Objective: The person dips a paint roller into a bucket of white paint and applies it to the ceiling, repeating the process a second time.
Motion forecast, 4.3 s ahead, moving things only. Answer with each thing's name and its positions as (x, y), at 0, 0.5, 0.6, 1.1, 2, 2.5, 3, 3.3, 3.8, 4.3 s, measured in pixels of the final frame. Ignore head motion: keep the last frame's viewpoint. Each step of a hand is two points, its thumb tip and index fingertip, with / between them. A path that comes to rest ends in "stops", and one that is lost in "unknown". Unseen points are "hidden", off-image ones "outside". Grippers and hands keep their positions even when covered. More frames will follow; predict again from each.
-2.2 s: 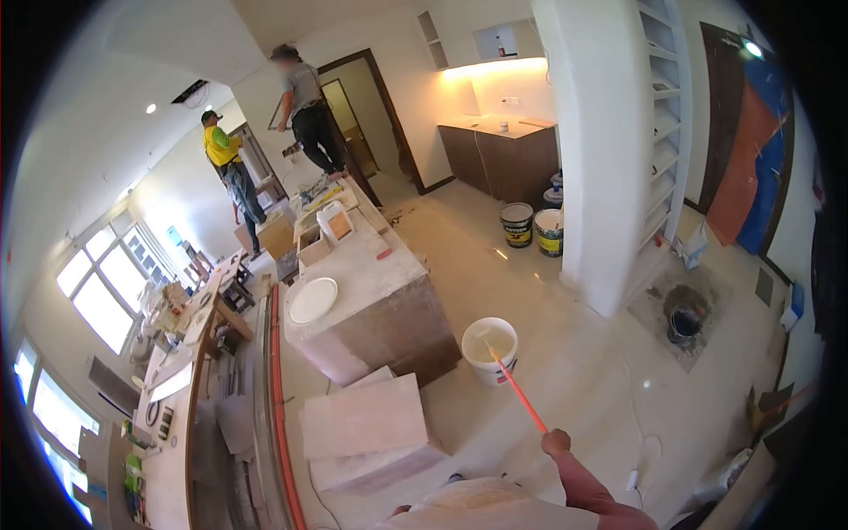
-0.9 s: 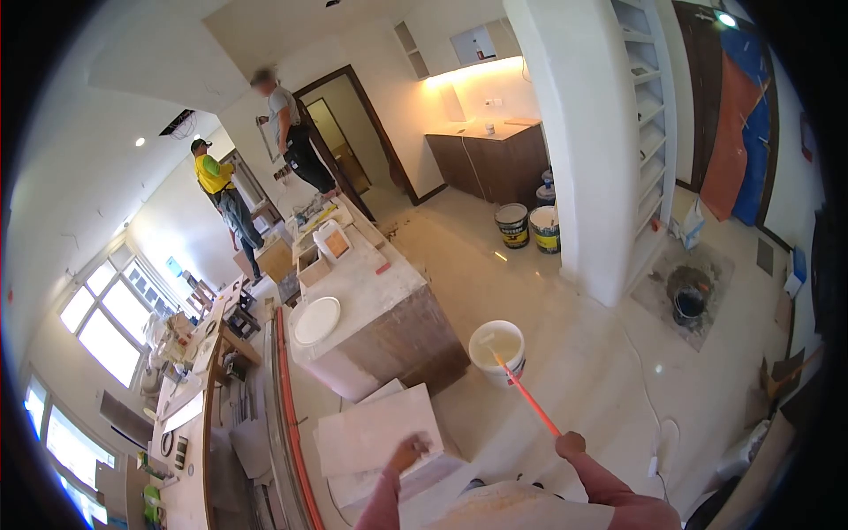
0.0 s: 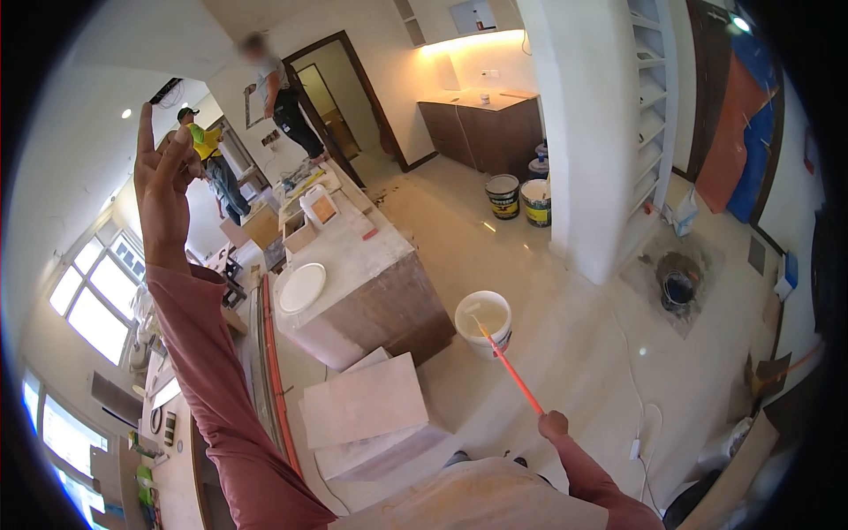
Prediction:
left hand: (186, 135)/(162, 111) (189, 164)/(154, 136) (189, 176)/(157, 144) (200, 210)/(154, 172) (431, 449)/(417, 433) (426, 490)/(417, 488) (429, 487)/(419, 479) (427, 485)/(417, 477) stops
right hand: (539, 415)/(546, 421) (541, 412)/(548, 419) (544, 413)/(551, 420) (549, 407)/(556, 413) (551, 413)/(557, 420) (549, 405)/(555, 413) (552, 406)/(560, 413) (552, 404)/(559, 411) (551, 410)/(557, 416) (550, 411)/(556, 417)

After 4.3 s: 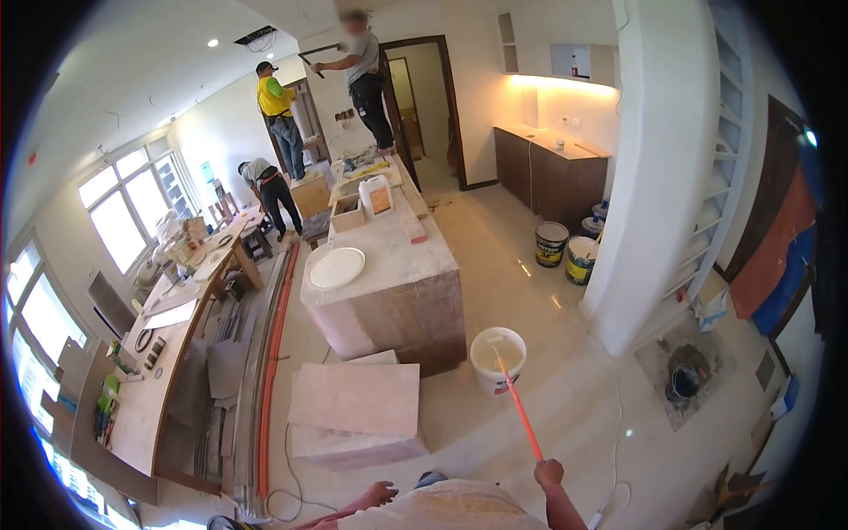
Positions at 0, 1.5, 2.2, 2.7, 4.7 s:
paint roller with orange extension pole: (517, 400) (515, 405) (517, 406) (517, 406) (542, 319)
left hand: (400, 490)/(394, 481) (403, 496)/(400, 483) (400, 498)/(396, 490) (405, 491)/(402, 486) (536, 412)/(543, 404)
right hand: (539, 460)/(543, 468) (535, 467)/(538, 475) (536, 465)/(539, 472) (536, 470)/(539, 477) (549, 501)/(547, 500)

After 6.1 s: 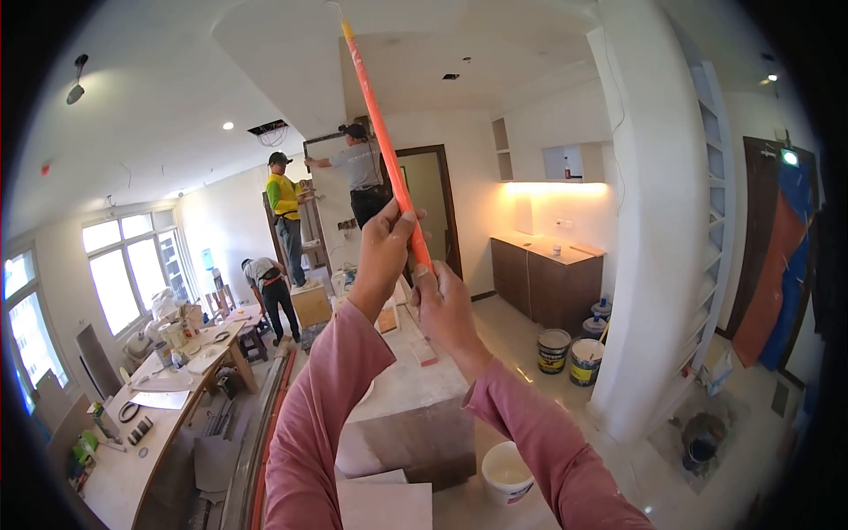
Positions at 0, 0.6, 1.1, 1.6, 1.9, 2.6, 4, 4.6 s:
paint roller with orange extension pole: (379, 132) (341, 151) (349, 144) (360, 143) (361, 146) (336, 138) (382, 142) (385, 147)
left hand: (413, 212)/(419, 207) (362, 197)/(368, 192) (367, 186)/(372, 183) (372, 179)/(376, 178) (375, 188)/(378, 186) (366, 214)/(370, 208) (400, 191)/(403, 189) (396, 179)/(399, 177)
right hand: (422, 268)/(417, 279) (364, 238)/(363, 249) (369, 220)/(369, 230) (374, 206)/(374, 214) (377, 215)/(378, 222) (366, 259)/(364, 267) (402, 223)/(401, 233) (398, 204)/(398, 212)

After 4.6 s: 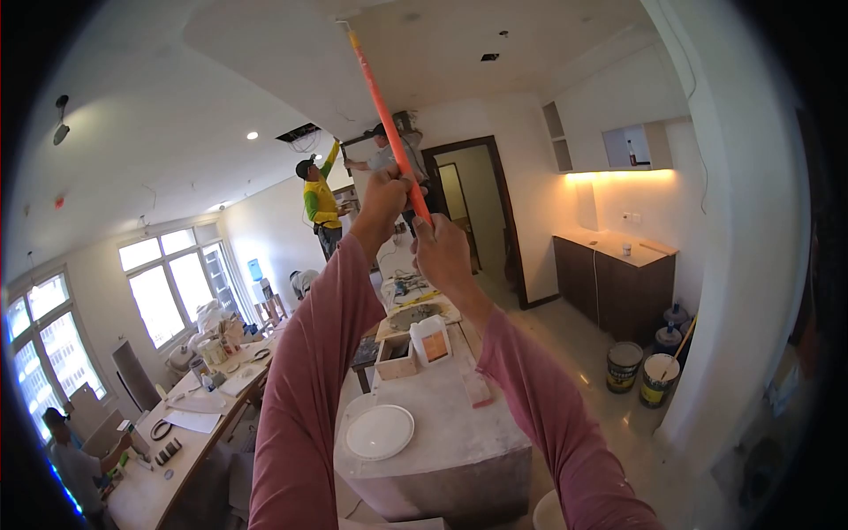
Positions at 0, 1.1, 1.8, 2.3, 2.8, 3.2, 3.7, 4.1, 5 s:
paint roller with orange extension pole: (387, 125) (208, 132) (274, 121) (288, 138) (292, 147) (326, 141) (357, 138) (326, 130) (320, 72)
left hand: (412, 176)/(418, 173) (283, 313)/(311, 283) (337, 289)/(352, 265) (340, 289)/(352, 262) (333, 266)/(347, 254) (356, 218)/(366, 215) (374, 187)/(381, 183) (358, 219)/(367, 210) (388, 263)/(400, 207)
right hand: (418, 219)/(422, 232) (302, 430)/(315, 425) (352, 381)/(356, 382) (351, 372)/(357, 371) (341, 346)/(347, 351) (360, 281)/(364, 288) (376, 230)/(378, 239) (365, 283)/(367, 291) (397, 379)/(399, 379)

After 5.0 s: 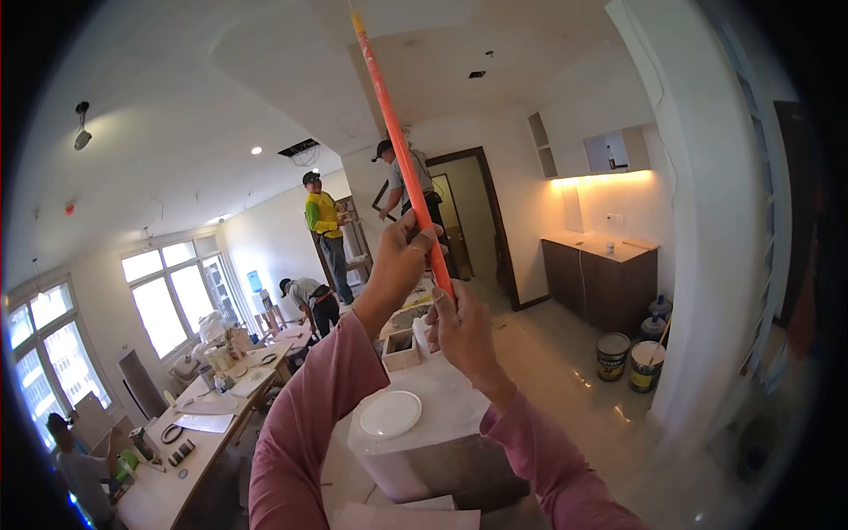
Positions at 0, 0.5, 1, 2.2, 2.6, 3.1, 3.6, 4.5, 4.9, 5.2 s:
paint roller with orange extension pole: (396, 136) (439, 146) (441, 140) (436, 144) (436, 146) (428, 135) (434, 128) (463, 133) (454, 135) (465, 134)
left hand: (433, 232)/(434, 207) (471, 227)/(474, 222) (473, 225)/(476, 220) (452, 189)/(454, 188) (449, 185)/(451, 185) (452, 201)/(454, 197) (472, 227)/(473, 219) (475, 174)/(478, 173) (464, 169)/(467, 169) (481, 183)/(483, 182)
right hand: (438, 291)/(436, 298) (479, 277)/(476, 285) (479, 274)/(475, 279) (457, 223)/(457, 231) (455, 215)/(454, 222) (458, 251)/(455, 256) (478, 290)/(473, 299) (485, 208)/(482, 218) (470, 199)/(468, 207) (486, 222)/(483, 231)

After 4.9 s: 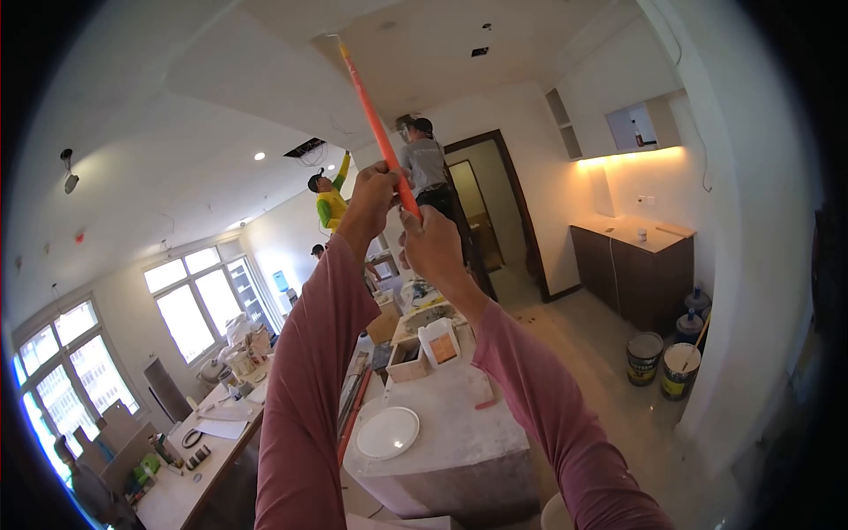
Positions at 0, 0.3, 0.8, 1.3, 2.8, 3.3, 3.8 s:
paint roller with orange extension pole: (376, 127) (366, 126) (271, 89) (328, 69) (380, 92) (348, 70) (411, 83)
left hand: (398, 171)/(406, 170) (400, 194)/(410, 191) (360, 260)/(379, 252) (420, 253)/(433, 242) (439, 214)/(443, 195) (454, 268)/(461, 242) (475, 205)/(479, 201)
right hand: (407, 215)/(411, 224) (410, 256)/(413, 265) (383, 394)/(388, 390) (439, 389)/(441, 391) (454, 298)/(451, 306) (467, 393)/(461, 381) (489, 304)/(485, 313)

